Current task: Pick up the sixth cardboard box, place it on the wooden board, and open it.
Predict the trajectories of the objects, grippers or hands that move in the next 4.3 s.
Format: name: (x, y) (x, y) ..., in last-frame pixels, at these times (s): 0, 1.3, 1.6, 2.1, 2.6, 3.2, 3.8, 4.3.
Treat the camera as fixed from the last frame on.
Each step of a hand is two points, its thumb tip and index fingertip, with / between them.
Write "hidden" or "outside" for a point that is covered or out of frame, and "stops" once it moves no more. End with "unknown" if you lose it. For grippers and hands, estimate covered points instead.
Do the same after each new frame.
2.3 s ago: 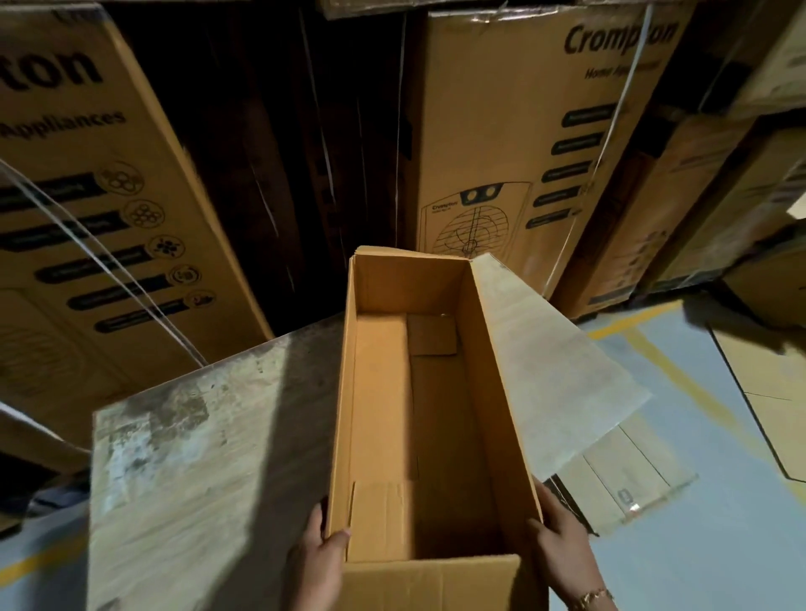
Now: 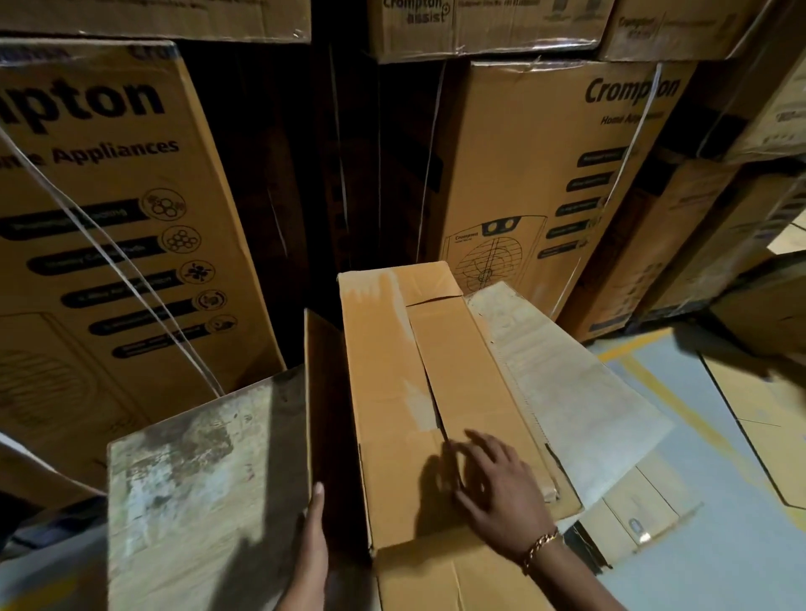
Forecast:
brown Crompton cardboard box: (441, 409) (474, 431) (486, 442) (466, 434) (447, 410) (417, 408) (403, 385) (482, 397)
left hand: (312, 477)/(317, 494) (486, 570)/(466, 492) outside (452, 572)/(389, 487) (450, 571)/(393, 498) (400, 526)/(297, 488) (489, 421)/(503, 355) (632, 556)/(614, 502)
right hand: (444, 491)/(452, 438) (602, 397)/(583, 396) (624, 414)/(614, 403) (577, 492)/(567, 486) (536, 483)/(544, 462) (539, 501)/(539, 458) (509, 485)/(499, 456) (685, 479)/(646, 480)

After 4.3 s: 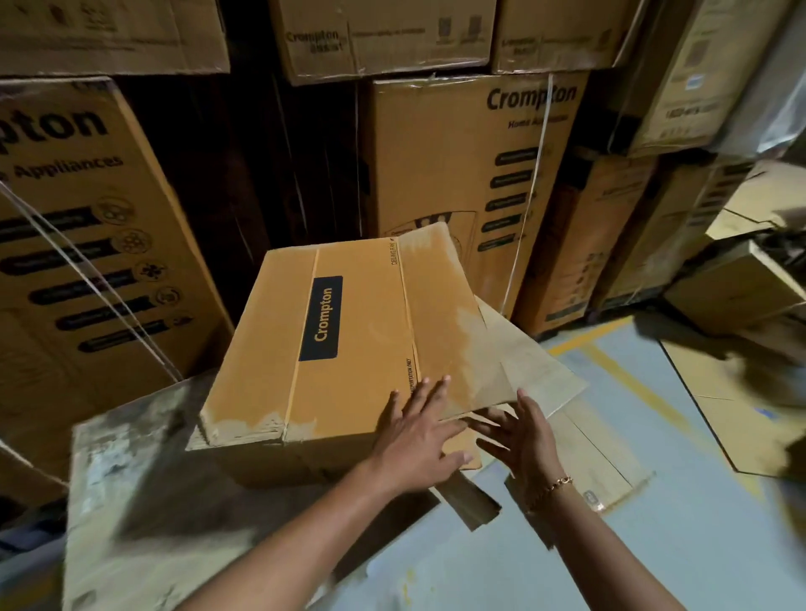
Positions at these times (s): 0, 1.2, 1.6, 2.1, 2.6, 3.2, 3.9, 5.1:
brown Crompton cardboard box: (359, 340) (359, 383) (376, 442) (375, 444) (369, 436) (521, 389) (768, 387) (670, 366)
left hand: (470, 451)/(469, 418) (277, 512)/(300, 455) (244, 599)/(298, 538) (280, 578)/(240, 564) (272, 519)/(256, 528) (408, 446)/(398, 456) (652, 431)/(645, 436) (660, 424)/(651, 434)
right hand: (515, 390)/(492, 398) (432, 487)/(407, 445) (480, 555)/(436, 519) (490, 560)/(509, 546) (472, 510)/(483, 507) (637, 491)/(650, 483) outside (749, 387)/(755, 387)

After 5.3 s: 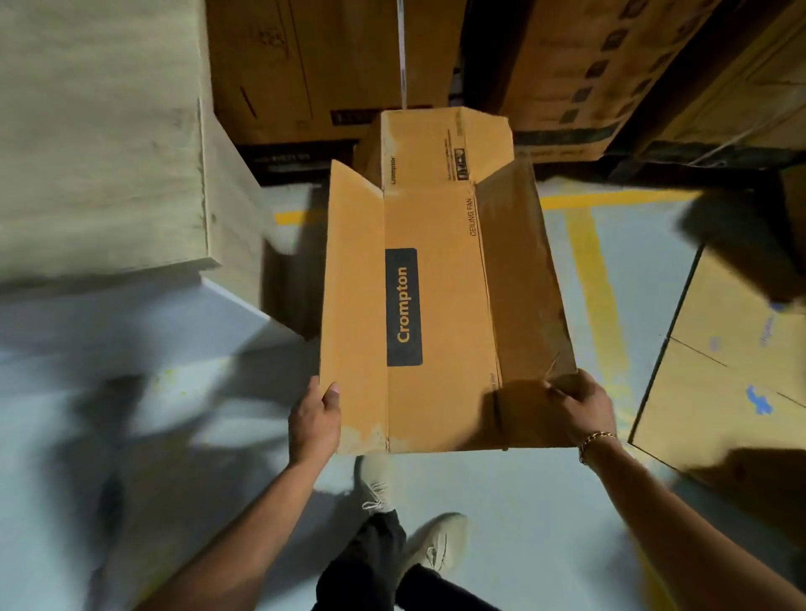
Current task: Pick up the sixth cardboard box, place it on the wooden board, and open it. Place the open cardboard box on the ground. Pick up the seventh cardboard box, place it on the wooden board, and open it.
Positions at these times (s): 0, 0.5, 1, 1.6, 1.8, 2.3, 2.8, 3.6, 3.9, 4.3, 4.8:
brown Crompton cardboard box: (438, 292) (415, 303) (481, 355) stops
left hand: (333, 385)/(325, 383) (351, 382)/(350, 383) (363, 381)/(349, 367) (203, 396)/(154, 311) outside unknown
right hand: (543, 390)/(550, 387) (488, 379)/(488, 374) (489, 375)/(507, 367) (479, 385)/(516, 314) (309, 373)/(369, 258) outside outside outside outside outside outside

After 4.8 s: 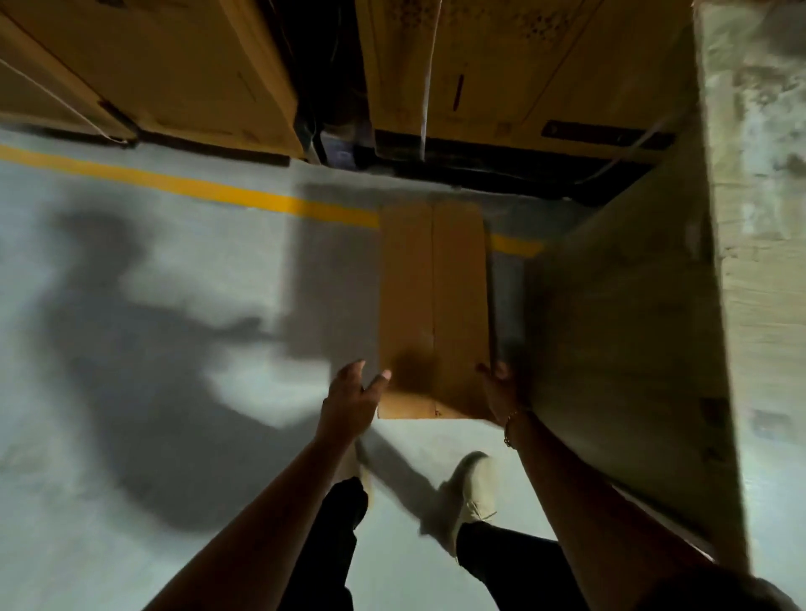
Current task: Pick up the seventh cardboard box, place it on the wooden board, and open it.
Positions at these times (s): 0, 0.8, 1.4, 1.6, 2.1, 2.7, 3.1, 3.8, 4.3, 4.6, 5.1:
brown cardboard box with torn patch: (435, 310) (417, 322) (369, 234) (794, 110) hidden hidden hidden outside outside hidden hidden
left hand: (389, 373)/(365, 363) (371, 351)/(352, 340) outside/(23, 259) unknown
right hand: (466, 366)/(484, 366) (455, 359)/(476, 349) (552, 490)/(621, 465) unknown

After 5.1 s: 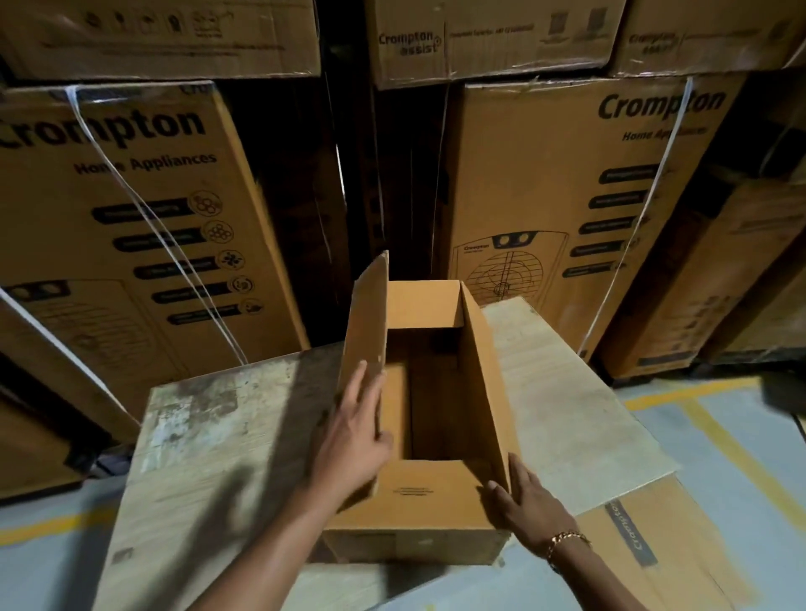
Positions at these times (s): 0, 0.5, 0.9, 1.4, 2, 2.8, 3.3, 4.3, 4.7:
brown cardboard box with torn patch: (422, 422) (406, 412) (407, 407) (408, 439) (405, 441) (421, 406) (428, 381) (424, 405) (433, 429)
left hand: (387, 432)/(381, 366) (348, 438)/(321, 423) (337, 427)/(323, 428) (354, 549)/(330, 453) (350, 547)/(316, 480) (354, 383)/(342, 349) (363, 382)/(351, 348) (360, 421)/(335, 393) (365, 540)/(352, 518)
right hand: (487, 479)/(511, 450) (457, 460)/(476, 416) (417, 435)/(446, 442) (479, 502)/(500, 447) (452, 575)/(503, 467) (428, 346)/(423, 345) (443, 297)/(449, 273) (464, 524)/(472, 462) (553, 501)/(525, 461)

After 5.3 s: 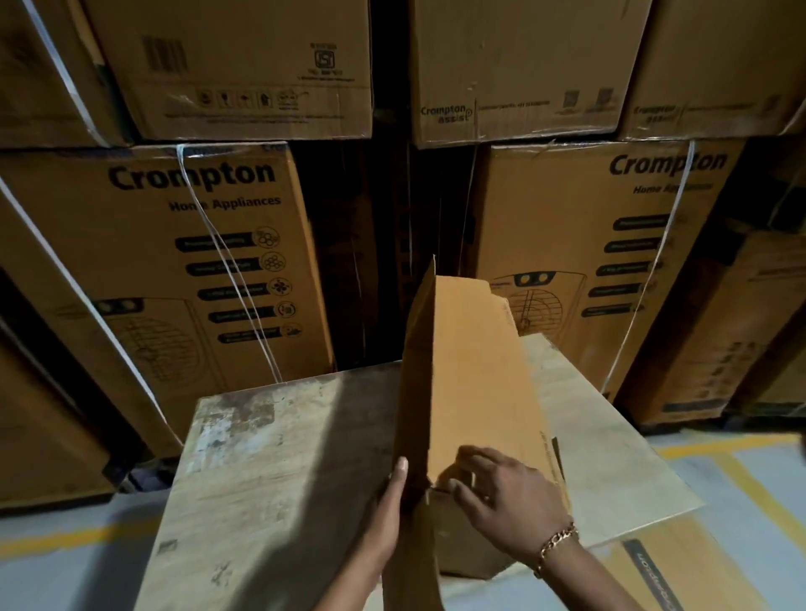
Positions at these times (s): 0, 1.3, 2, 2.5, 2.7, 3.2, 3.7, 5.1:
brown cardboard box with torn patch: (466, 409) (388, 418) (398, 416) (407, 419) (404, 424) (407, 431) (396, 432) (369, 409)
left hand: (411, 455)/(406, 466) (280, 448)/(306, 481) (382, 495)/(396, 426) (385, 490)/(397, 403) (387, 470)/(395, 405) (404, 543)/(377, 468) (354, 549)/(341, 544) (276, 446)/(274, 470)
right hand: (447, 481)/(449, 453) (346, 463)/(366, 440) (395, 454)/(442, 426) (431, 419)/(454, 410) (442, 418)/(457, 409) (462, 416)/(463, 426) (465, 412)/(459, 422) (442, 511)/(434, 503)

